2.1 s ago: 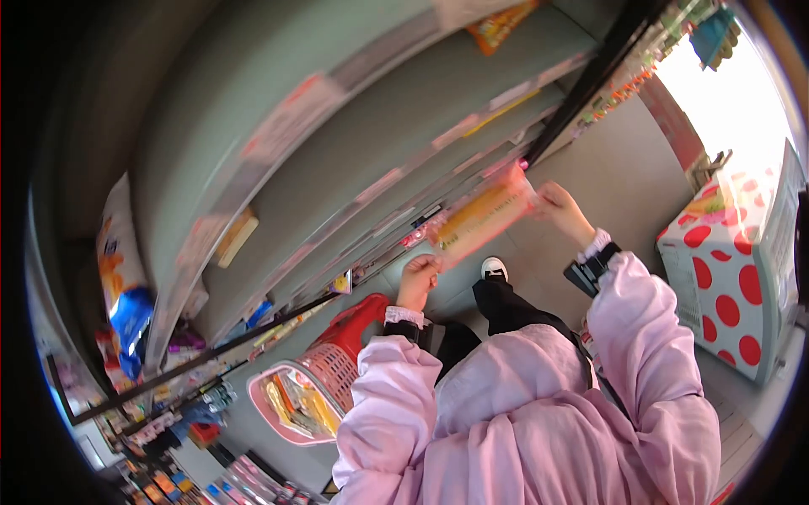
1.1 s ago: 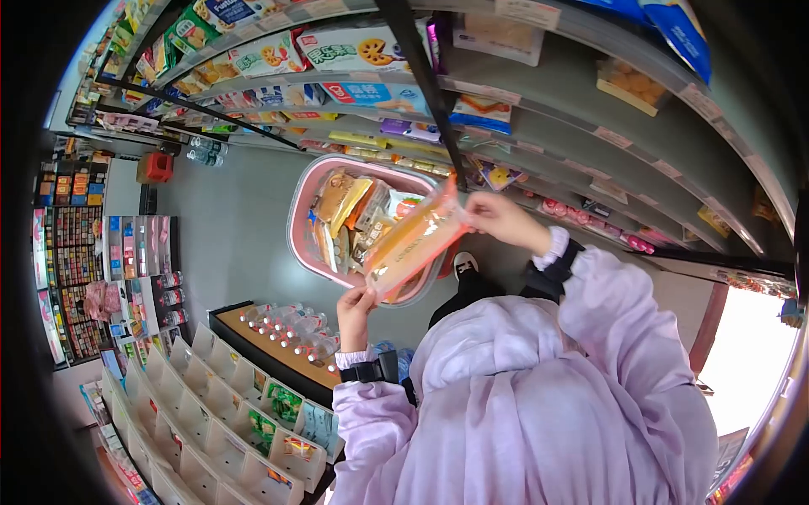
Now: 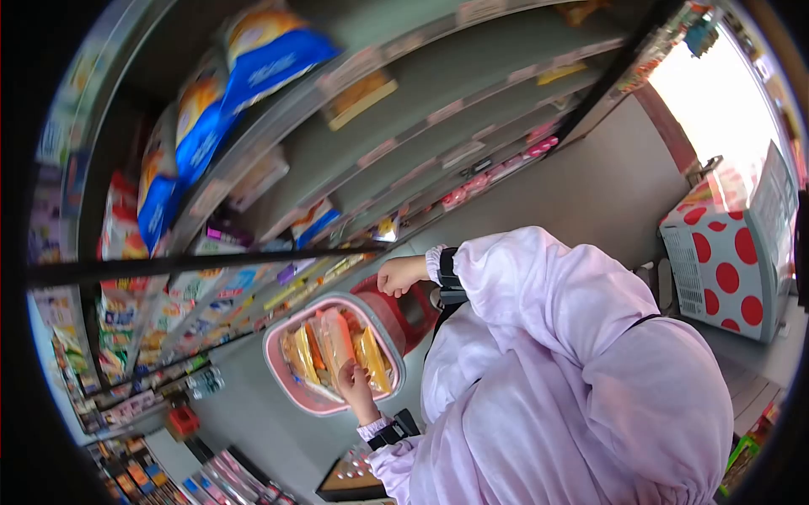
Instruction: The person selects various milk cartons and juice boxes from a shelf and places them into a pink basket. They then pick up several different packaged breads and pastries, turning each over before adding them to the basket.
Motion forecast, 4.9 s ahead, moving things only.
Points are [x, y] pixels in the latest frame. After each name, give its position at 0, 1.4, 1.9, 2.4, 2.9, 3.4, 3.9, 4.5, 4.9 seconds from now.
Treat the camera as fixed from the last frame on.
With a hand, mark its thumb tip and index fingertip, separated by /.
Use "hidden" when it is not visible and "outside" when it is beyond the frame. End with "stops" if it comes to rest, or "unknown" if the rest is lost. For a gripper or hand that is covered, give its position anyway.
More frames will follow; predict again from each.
white cake packet with cartoon eyes: hidden [565, 101] [560, 104] [566, 123] [510, 199] [373, 316] [301, 373] [302, 371] [307, 368]
left hand: [356, 368]/[353, 361] [567, 109]/[557, 107] [559, 103]/[552, 104] [559, 131]/[559, 130] [502, 224]/[505, 216] [382, 348]/[385, 348] [313, 391]/[315, 390] [323, 399]/[321, 391] [351, 395]/[348, 389]
right hand: [386, 294]/[383, 293] [591, 115]/[584, 113] [599, 133]/[592, 131] [597, 140]/[600, 139] [554, 205]/[551, 209] [411, 302]/[417, 300] [323, 354]/[318, 349] [345, 352]/[338, 346] [387, 335]/[381, 332]

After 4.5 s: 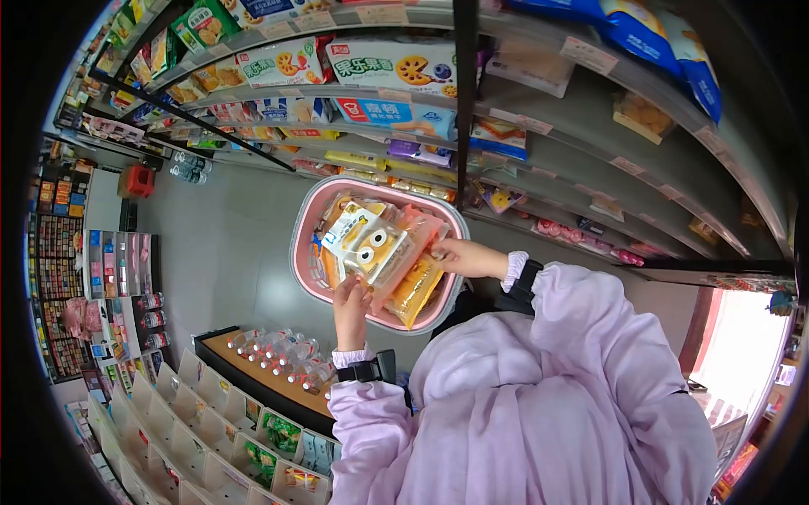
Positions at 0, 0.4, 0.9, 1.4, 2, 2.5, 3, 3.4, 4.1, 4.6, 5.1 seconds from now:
white cake packet with cartoon eyes: [362, 242] [371, 244] [371, 244] [371, 244] [368, 240] [366, 239] [477, 251] [629, 283] [675, 275] [687, 254] [679, 248]
left hand: [356, 285]/[356, 276] [396, 307]/[396, 298] [478, 318]/[479, 308] [430, 310]/[431, 303] [345, 264]/[355, 270] [353, 260]/[357, 264] [445, 275]/[444, 278] [604, 289]/[601, 289] [667, 270]/[663, 271] [681, 246]/[677, 245] [658, 227]/[659, 222]
right hand: [443, 265]/[434, 254] [510, 286]/[498, 278] [568, 300]/[556, 294] [553, 285]/[543, 281] [406, 237]/[405, 226] [388, 236]/[394, 232] [505, 276]/[511, 269] [629, 320]/[629, 317] [671, 293]/[669, 294] [689, 262]/[688, 258] [689, 250]/[690, 247]

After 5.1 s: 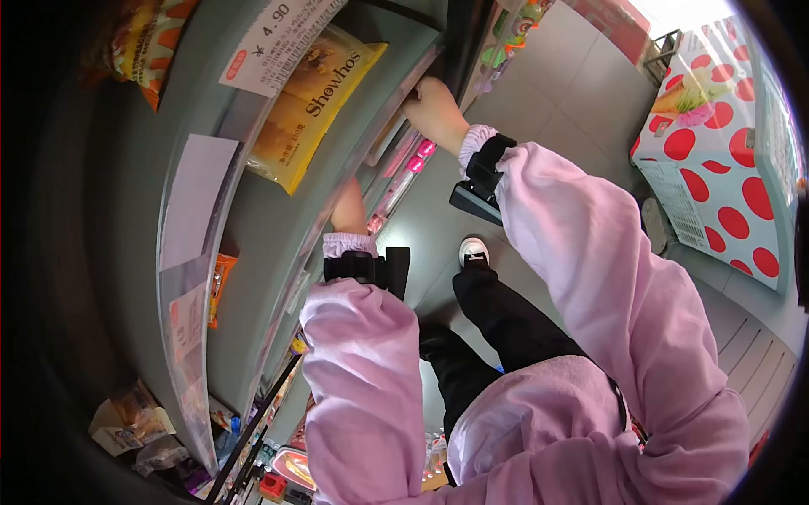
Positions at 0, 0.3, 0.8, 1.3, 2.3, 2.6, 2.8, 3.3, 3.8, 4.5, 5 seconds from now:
long bread in pink wrapper: [315, 474] [315, 474] [315, 474] [315, 474] [315, 474] [315, 474] [317, 477] [330, 462] [330, 459] [323, 473] [316, 459]
left hand: [335, 179]/[329, 168] [362, 157]/[354, 147] [363, 154]/[355, 151] [388, 162]/[372, 146] [313, 490]/[309, 482] outside/[318, 501] [330, 504]/[329, 501] [324, 495]/[324, 491] [335, 491]/[345, 492] [329, 504]/outside [306, 499]/[313, 497]
right hand: [405, 98]/[401, 87] [412, 112]/[410, 102] [415, 110]/[410, 107] [433, 125]/[433, 93] [342, 480]/[342, 476] [313, 495]/[311, 491] [293, 486]/[290, 482] [290, 477]/[289, 474] [290, 463]/[290, 460] [292, 492]/[292, 486] [311, 492]/[312, 485]

